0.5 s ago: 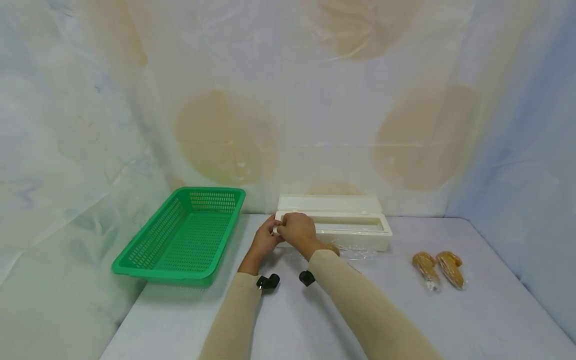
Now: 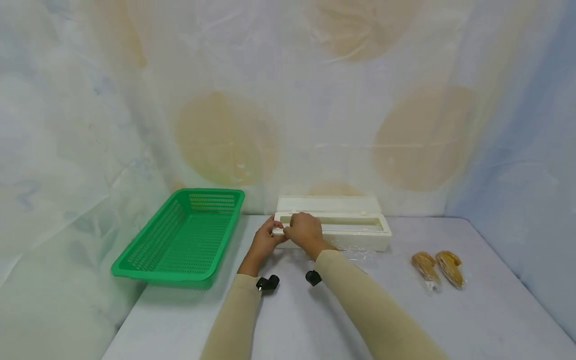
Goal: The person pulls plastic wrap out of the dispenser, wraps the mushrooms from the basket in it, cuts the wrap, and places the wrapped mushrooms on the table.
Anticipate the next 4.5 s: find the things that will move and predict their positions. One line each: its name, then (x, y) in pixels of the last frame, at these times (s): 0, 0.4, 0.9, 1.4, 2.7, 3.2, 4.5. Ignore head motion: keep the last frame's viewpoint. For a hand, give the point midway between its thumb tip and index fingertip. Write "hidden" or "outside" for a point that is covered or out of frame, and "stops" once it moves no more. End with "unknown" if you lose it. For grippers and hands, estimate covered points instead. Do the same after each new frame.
clear plastic wrap sheet: (350, 253) (350, 253) (350, 253) (350, 253) (350, 253) (347, 267) (343, 269)
small green slide cutter: (287, 230) (301, 230) (327, 230) (357, 230) hidden (386, 230) (386, 230)
left hand: (290, 234) (290, 233) (290, 234) (290, 234) (292, 232) (297, 249) (312, 252)
right hand: (293, 231) (306, 229) (329, 229) (359, 230) (372, 239) (366, 247) (357, 262)

